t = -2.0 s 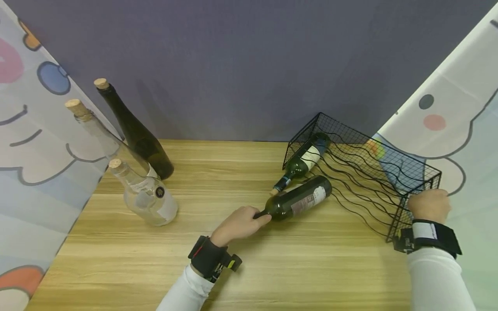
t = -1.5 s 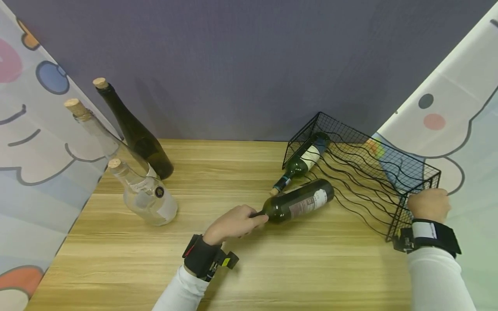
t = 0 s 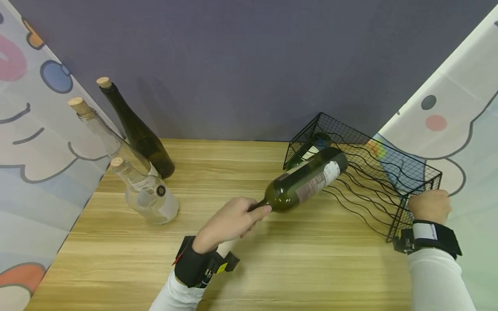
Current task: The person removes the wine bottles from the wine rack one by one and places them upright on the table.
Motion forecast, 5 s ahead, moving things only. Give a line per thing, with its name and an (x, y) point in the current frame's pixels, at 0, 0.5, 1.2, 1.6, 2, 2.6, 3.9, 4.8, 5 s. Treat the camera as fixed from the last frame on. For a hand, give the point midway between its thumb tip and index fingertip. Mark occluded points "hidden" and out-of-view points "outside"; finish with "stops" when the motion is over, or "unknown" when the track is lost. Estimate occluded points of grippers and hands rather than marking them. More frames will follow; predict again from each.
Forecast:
dark wine bottle with brown label: (304, 181) (300, 165) (278, 139) (267, 136) (255, 138) (244, 144) (242, 163) (244, 170) (244, 171)
left hand: (263, 221) (261, 211) (250, 194) (242, 190) (233, 189) (227, 189) (228, 198) (228, 203) (228, 203)

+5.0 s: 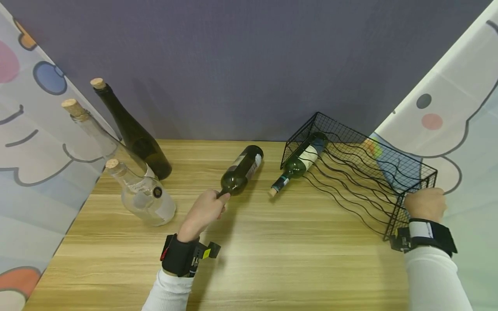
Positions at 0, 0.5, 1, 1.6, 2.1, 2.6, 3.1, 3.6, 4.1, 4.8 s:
dark wine bottle with brown label: (240, 171) (240, 172) (240, 172) (233, 168) (232, 164) (236, 162) (244, 167) (249, 168) (245, 167) (241, 171)
left hand: (225, 204) (221, 209) (218, 203) (209, 184) (202, 173) (212, 169) (242, 182) (260, 189) (253, 184) (247, 177)

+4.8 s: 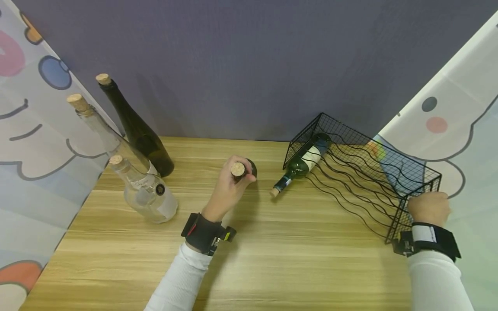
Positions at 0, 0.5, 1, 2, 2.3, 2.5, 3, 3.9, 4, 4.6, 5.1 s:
dark wine bottle with brown label: (245, 171) (242, 180) (239, 187) (240, 184) (241, 184) (241, 183) (236, 175) (220, 160) (218, 158) (201, 147) (189, 142)
left hand: (251, 176) (251, 172) (249, 164) (246, 165) (245, 168) (245, 167) (238, 157) (219, 139) (216, 137) (195, 124) (180, 117)

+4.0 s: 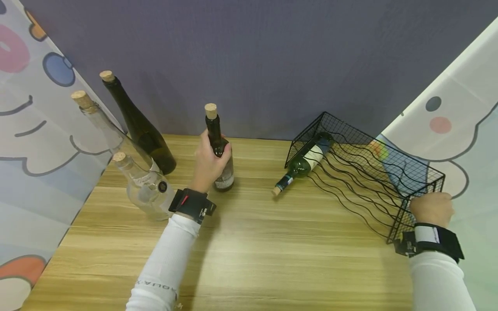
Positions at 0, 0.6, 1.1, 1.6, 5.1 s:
dark wine bottle with brown label: (220, 156) (203, 145) (191, 140) (181, 137) (174, 140)
left hand: (218, 135) (197, 122) (182, 115) (167, 109) (290, 183)

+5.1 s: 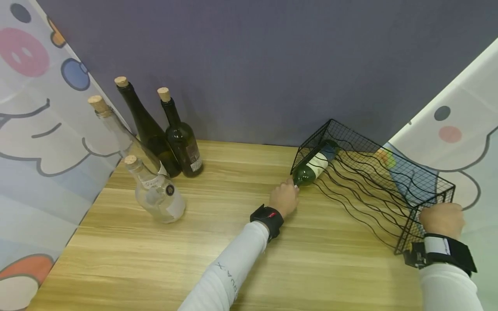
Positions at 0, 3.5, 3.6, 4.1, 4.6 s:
green wine bottle with cream and blue label: (314, 167) (302, 177) (300, 178) (298, 181) (293, 186)
left hand: (296, 188) (286, 206) (284, 208) (282, 212) (275, 217)

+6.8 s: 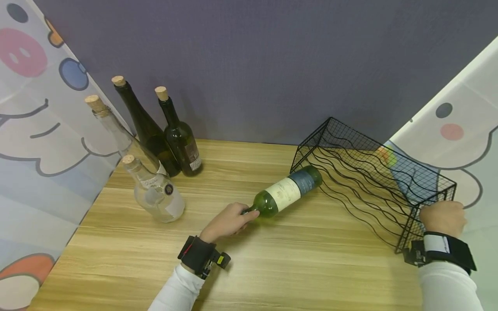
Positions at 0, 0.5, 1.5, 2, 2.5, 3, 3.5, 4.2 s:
green wine bottle with cream and blue label: (286, 193) (289, 196) (290, 186) (288, 176) (284, 164) (270, 154) (257, 150) (244, 153)
left hand: (253, 223) (252, 225) (251, 218) (250, 213) (248, 206) (239, 198) (231, 194) (225, 191)

